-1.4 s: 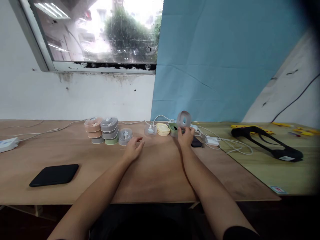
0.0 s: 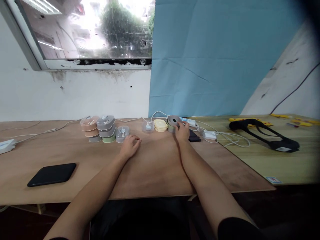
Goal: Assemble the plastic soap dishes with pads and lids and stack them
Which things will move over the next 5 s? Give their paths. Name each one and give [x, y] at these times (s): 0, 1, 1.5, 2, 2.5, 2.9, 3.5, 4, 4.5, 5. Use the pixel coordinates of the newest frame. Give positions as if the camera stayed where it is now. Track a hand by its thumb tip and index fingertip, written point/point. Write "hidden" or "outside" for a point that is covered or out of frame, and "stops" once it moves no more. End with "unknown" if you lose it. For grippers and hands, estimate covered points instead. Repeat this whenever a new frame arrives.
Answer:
gray soap dish shell: [122, 136] [122, 136] [131, 137] [138, 141] [138, 143] [139, 146] [139, 146] [142, 146] stops
clear soap dish lid: [123, 131] [122, 130] [130, 133] [137, 136] [137, 137] [139, 136] [131, 125] [147, 125] stops
left hand: [141, 140]/[140, 141] [135, 139]/[129, 131] [137, 137]/[136, 130] [134, 135]/[129, 130] [134, 134]/[128, 131] [135, 134]/[130, 129] [128, 133]/[124, 127] [139, 138]/[136, 136] stops
right hand: [176, 126]/[177, 122] [174, 125]/[172, 123] [138, 144]/[135, 134] [137, 148]/[139, 134] [140, 144]/[140, 134] [146, 133]/[146, 129] [140, 142]/[137, 136] [151, 128]/[149, 123] stops

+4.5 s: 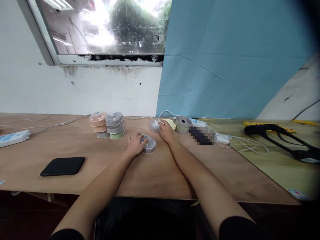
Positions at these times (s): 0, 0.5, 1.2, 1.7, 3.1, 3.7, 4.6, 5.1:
gray soap dish shell: [149, 145] [149, 144] [149, 141] [146, 134] [166, 115] [190, 118] [185, 119] [184, 120]
cream soap dish tray: hidden hidden hidden [147, 139] [152, 149] stops
left hand: [148, 139]/[145, 136] [148, 139]/[145, 136] [147, 137]/[143, 132] [150, 138]/[136, 127] [153, 142]/[148, 129] [152, 142]/[150, 136] [152, 143]/[151, 138] [152, 144]/[151, 139]
right hand: [161, 127]/[158, 123] [161, 128]/[158, 124] [148, 151]/[146, 140] [153, 134]/[151, 137] [163, 131]/[166, 127] [191, 122]/[196, 118] [183, 123]/[189, 119] [186, 124]/[190, 118]

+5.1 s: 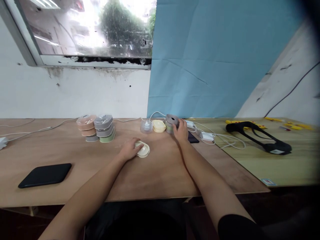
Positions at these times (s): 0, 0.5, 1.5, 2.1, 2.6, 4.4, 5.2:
cream soap dish tray: [142, 149] [143, 150] [138, 145] [150, 122] [158, 123] hidden [157, 124]
left hand: [142, 145]/[141, 140] [142, 145]/[141, 141] [142, 149]/[134, 140] [132, 134]/[129, 133] [134, 136]/[131, 135] [135, 137]/[133, 136] [136, 138]/[134, 137]
right hand: [174, 124]/[177, 119] [177, 123]/[180, 118] [146, 147]/[142, 141] [153, 133]/[153, 132] [158, 127]/[158, 126] unknown

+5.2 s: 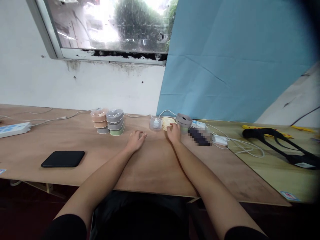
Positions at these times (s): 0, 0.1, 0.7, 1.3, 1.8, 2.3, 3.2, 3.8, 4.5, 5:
gray soap dish shell: [115, 118] [115, 118] [117, 118] [116, 120] [124, 122] [144, 134] [144, 142] [144, 141] [146, 140] [146, 141]
clear soap dish lid: [115, 113] [115, 113] [116, 114] [115, 114] [124, 117] [144, 130] [144, 135] [141, 130] [156, 122] [156, 122]
cream soap dish tray: hidden hidden hidden hidden hidden [145, 139] [143, 147] [142, 147] [145, 148] [146, 148]
left hand: [145, 134]/[143, 133] [145, 134]/[143, 133] [124, 122]/[117, 113] [122, 123]/[113, 116] [129, 126]/[125, 118] [143, 139]/[143, 129] [146, 140]/[143, 127] [133, 124]/[131, 122] [146, 137]/[144, 131] [146, 137]/[144, 132]
right hand: [169, 127]/[169, 124] [169, 127]/[169, 124] [168, 127]/[168, 123] [167, 127]/[167, 125] [167, 127]/[165, 123] [152, 137]/[149, 128] [150, 136]/[149, 130] [152, 134]/[147, 132] [161, 124]/[158, 119] [159, 124]/[157, 121]

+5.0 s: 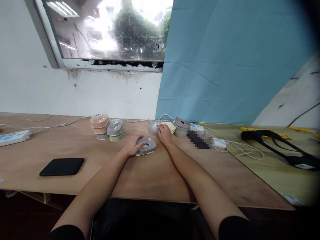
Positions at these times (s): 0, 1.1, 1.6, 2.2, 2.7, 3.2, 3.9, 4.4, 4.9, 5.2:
gray soap dish shell: [146, 145] [145, 144] [141, 137] [190, 122] [193, 121] [184, 117] [182, 119] [181, 120] [180, 119] [180, 121]
left hand: [145, 142]/[144, 137] [144, 152]/[142, 136] [137, 137]/[133, 130] [140, 138]/[139, 135] [141, 139]/[139, 136] [141, 139]/[140, 137] [141, 139]/[140, 137] stops
right hand: [158, 128]/[156, 125] [156, 133]/[156, 128] [148, 143]/[148, 133] [199, 126]/[191, 129] [196, 126]/[193, 129] [190, 116]/[188, 120] [187, 119]/[186, 120] [184, 121]/[186, 120] [185, 121]/[181, 116] [185, 123]/[181, 118]

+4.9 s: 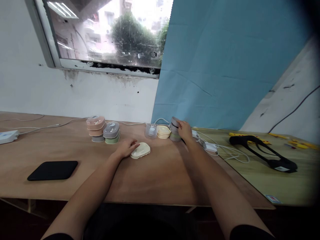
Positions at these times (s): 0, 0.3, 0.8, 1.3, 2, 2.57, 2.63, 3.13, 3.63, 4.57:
cream soap dish tray: [141, 150] [141, 150] [140, 150] [142, 148] [159, 128] [166, 130] stops
left hand: [139, 144]/[138, 142] [139, 144]/[138, 142] [139, 144]/[138, 142] [142, 155]/[141, 142] [144, 149]/[143, 142] stops
right hand: [180, 126]/[176, 121] [179, 127]/[176, 123] [178, 128]/[175, 124] [153, 148]/[150, 141] [166, 133]/[166, 133] [173, 134]/[174, 135] [173, 134]/[174, 135] [173, 133]/[174, 135] [168, 135]/[169, 136] [167, 136]/[169, 132]

